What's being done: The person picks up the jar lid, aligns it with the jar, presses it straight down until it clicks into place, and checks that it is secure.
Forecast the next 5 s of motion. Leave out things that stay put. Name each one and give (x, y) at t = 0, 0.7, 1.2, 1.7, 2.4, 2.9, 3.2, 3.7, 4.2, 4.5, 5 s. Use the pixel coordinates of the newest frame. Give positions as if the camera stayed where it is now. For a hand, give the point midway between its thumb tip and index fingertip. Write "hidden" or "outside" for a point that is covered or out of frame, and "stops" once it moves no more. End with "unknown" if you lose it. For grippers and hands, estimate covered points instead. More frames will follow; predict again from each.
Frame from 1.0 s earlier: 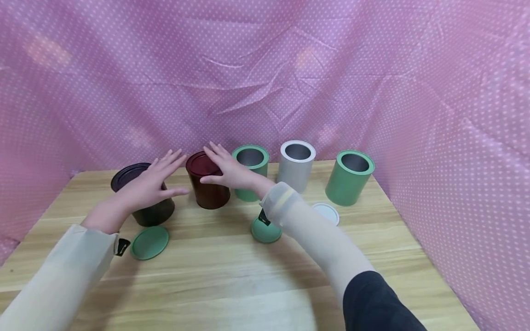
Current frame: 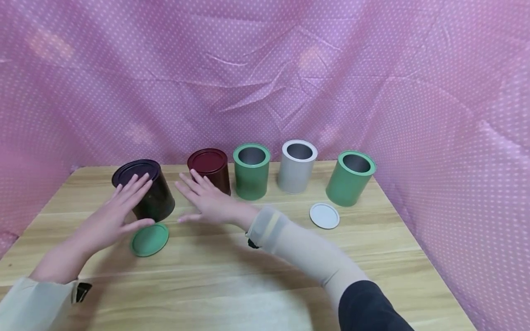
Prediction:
green jar lid: (150, 240) (150, 240) (150, 240) (150, 240) (150, 240) (152, 235) (152, 234) (152, 232) stops
left hand: (153, 201) (147, 229) (141, 236) (138, 242) (138, 242) (141, 239) (141, 238) (142, 234) stops
right hand: (174, 201) (171, 221) (172, 232) (174, 234) (170, 233) (163, 234) stops

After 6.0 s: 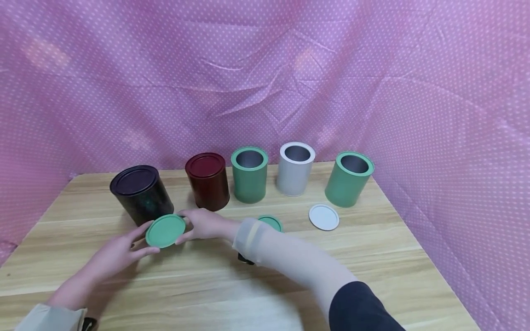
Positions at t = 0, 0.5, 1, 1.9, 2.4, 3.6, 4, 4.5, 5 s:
green jar lid: (166, 231) (181, 219) (200, 208) (232, 196) (241, 186) (249, 154) stops
left hand: (154, 233) (170, 221) (189, 210) (219, 198) (228, 188) (238, 155) (237, 153) (237, 156) (239, 157)
right hand: (171, 228) (188, 214) (208, 204) (240, 195) (248, 185) (255, 153) stops

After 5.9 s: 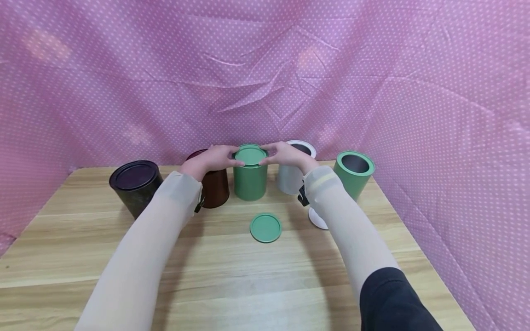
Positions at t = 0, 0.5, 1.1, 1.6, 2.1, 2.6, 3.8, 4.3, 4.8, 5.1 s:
left hand: (240, 156) (239, 156) (238, 155) (237, 154) (237, 155) (238, 156) (257, 158) (275, 167) (294, 191) (298, 200)
right hand: (255, 155) (255, 155) (253, 154) (253, 153) (253, 154) (255, 155) (281, 158) (307, 173) (320, 190) (325, 200)

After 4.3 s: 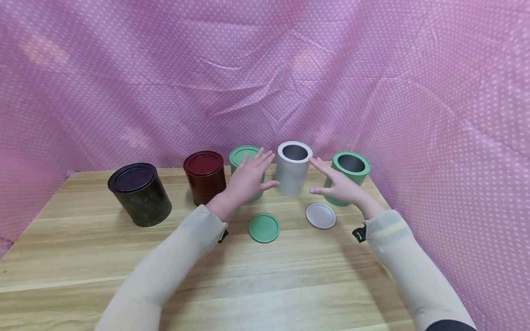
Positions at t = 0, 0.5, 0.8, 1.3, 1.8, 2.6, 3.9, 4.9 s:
white jar lid: (320, 216) (320, 216) (320, 216) (320, 216) (320, 216) (324, 217) (322, 212) (319, 192)
left hand: (274, 169) (293, 192) (297, 201) (303, 210) (307, 216) (309, 217) (309, 217) (307, 192)
right hand: (306, 174) (318, 191) (323, 200) (325, 214) (326, 219) (325, 220) (324, 215) (325, 193)

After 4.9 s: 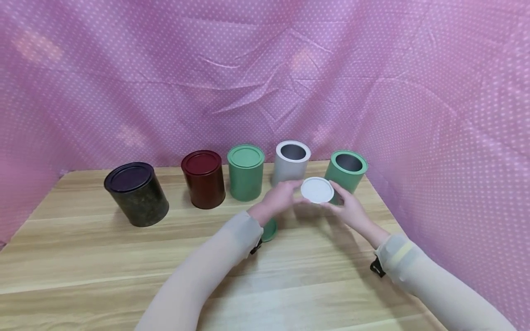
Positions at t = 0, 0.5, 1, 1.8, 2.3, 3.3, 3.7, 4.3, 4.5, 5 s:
white jar lid: (317, 190) (315, 173) (306, 152) (297, 141) (294, 143) (294, 149) stops
left hand: (305, 191) (302, 173) (293, 153) (284, 142) (282, 144) (282, 149) stops
right hand: (322, 192) (320, 175) (312, 155) (302, 141) (299, 143) (298, 149) stops

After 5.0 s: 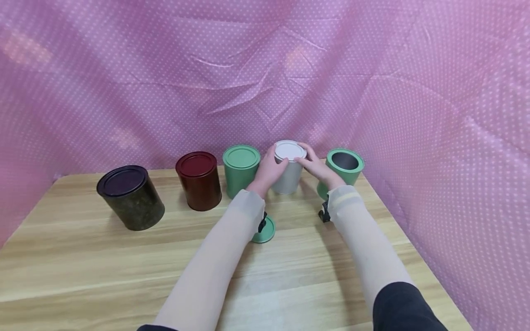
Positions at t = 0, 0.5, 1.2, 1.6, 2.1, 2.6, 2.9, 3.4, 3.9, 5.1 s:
green jar lid: (265, 231) (265, 231) (265, 231) (265, 231) (265, 231) (265, 231) (265, 231) (265, 231) (256, 227) (256, 221)
left hand: (278, 151) (279, 149) (277, 167) (264, 189) (252, 212) (248, 223) (244, 224) unknown
right hand: (293, 151) (294, 147) (296, 157) (285, 181) (272, 210) (265, 220) (263, 222) (263, 224) (261, 226) (261, 221)

